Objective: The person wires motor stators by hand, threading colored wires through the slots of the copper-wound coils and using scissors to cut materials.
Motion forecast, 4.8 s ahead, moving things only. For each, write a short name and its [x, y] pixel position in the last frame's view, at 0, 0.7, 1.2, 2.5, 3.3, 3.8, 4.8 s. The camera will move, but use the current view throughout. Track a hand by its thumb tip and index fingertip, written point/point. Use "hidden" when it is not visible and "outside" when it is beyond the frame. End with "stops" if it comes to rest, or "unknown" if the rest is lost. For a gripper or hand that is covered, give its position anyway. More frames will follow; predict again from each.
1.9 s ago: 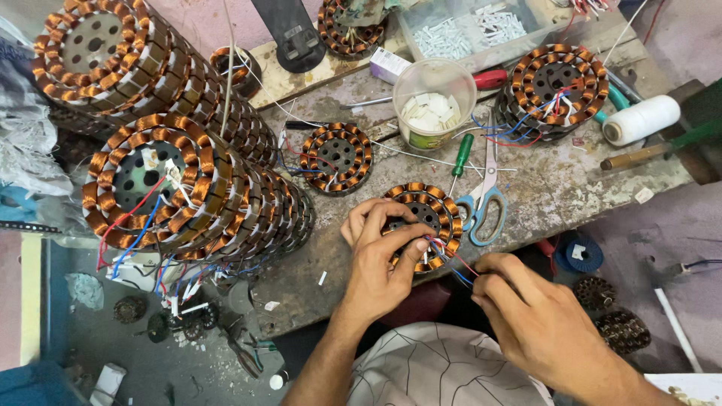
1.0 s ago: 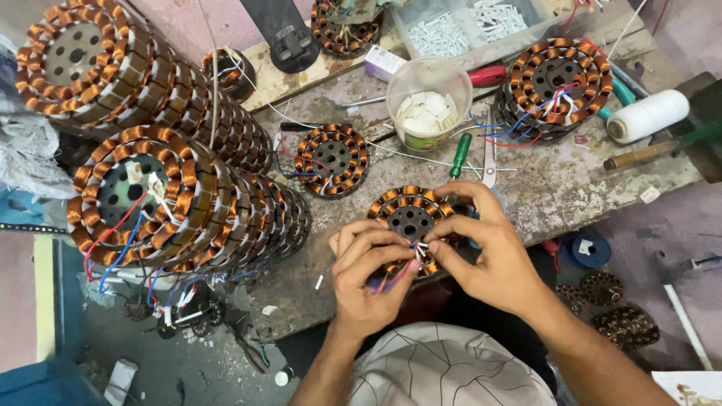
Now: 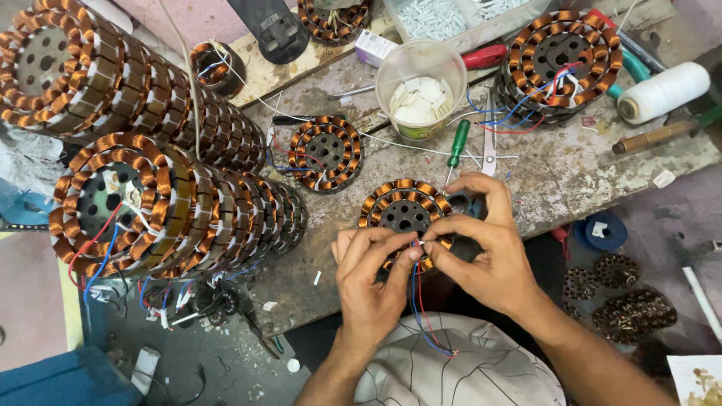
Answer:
copper-wound stator with dark core and colored leads: [406, 222] [410, 224] [412, 223] [412, 227] [406, 233] [406, 231] [384, 252]
left hand: [419, 252]/[410, 236] [423, 255]/[415, 244] [423, 252]/[416, 244] [414, 249]/[413, 238] [403, 254]/[415, 241] [408, 258]/[413, 237] [419, 274]/[421, 256]
right hand: [431, 250]/[432, 235] [426, 293]/[429, 252] [425, 301]/[432, 242] [423, 276]/[428, 246] [423, 273]/[420, 253] [418, 265]/[419, 257] [488, 217]/[484, 214]

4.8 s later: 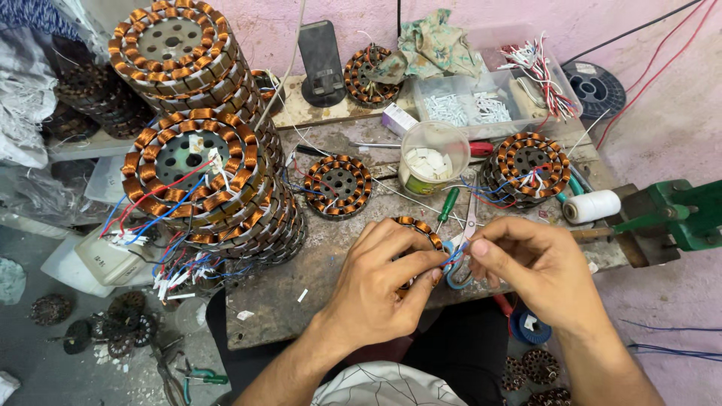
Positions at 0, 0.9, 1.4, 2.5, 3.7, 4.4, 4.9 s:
copper-wound stator with dark core and colored leads: [408, 254] [402, 249] [406, 251] [404, 248] [540, 155] [551, 153] [551, 153]
left hand: [434, 275]/[440, 260] [439, 268]/[439, 263] [410, 259]/[406, 244] [379, 291]/[362, 261] [378, 281]/[370, 273] [371, 285]/[366, 279] [360, 286]/[356, 282]
right hand: [478, 250]/[473, 249] [516, 234]/[521, 218] [463, 262]/[466, 252] [397, 290]/[398, 197] [521, 191]/[532, 122] [358, 234]/[347, 167] [334, 220]/[349, 143]

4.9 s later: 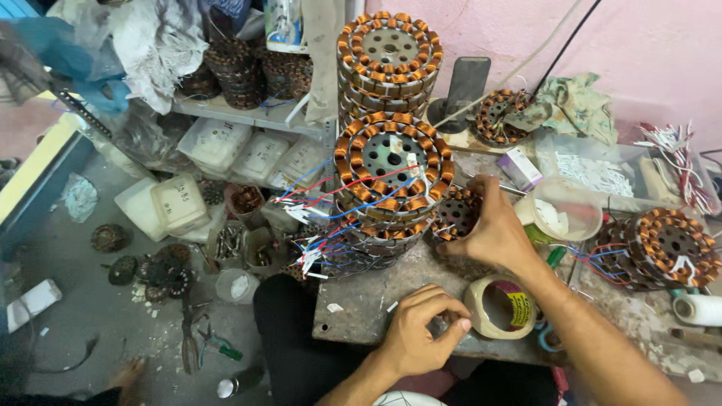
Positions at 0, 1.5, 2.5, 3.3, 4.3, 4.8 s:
copper-wound stator with dark core and colored leads: [673, 245] [673, 245] [673, 245] [690, 257] [512, 319] [512, 318]
copper-wound stator with silver-faced core: [457, 214] [509, 314] [508, 313] [505, 312] hidden hidden
left hand: [464, 322]/[461, 317] [461, 310]/[454, 308] [445, 313]/[438, 309] [454, 317]/[451, 313] [462, 350]/[502, 336] [469, 354]/[507, 336]
right hand: [440, 247]/[474, 178] [547, 342]/[562, 291] [538, 335]/[548, 299] [636, 267]/outside [477, 348]/[562, 304] [477, 355]/[565, 300]

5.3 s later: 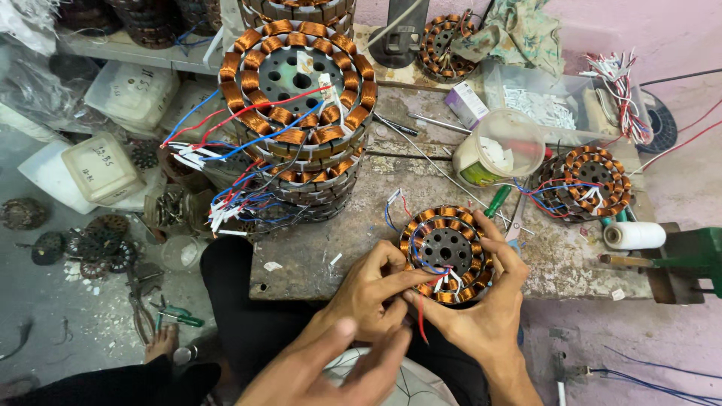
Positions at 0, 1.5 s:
left hand: [416, 293]/[437, 269] [434, 297]/[454, 302]
right hand: [411, 293]/[484, 243] [419, 298]/[527, 249]

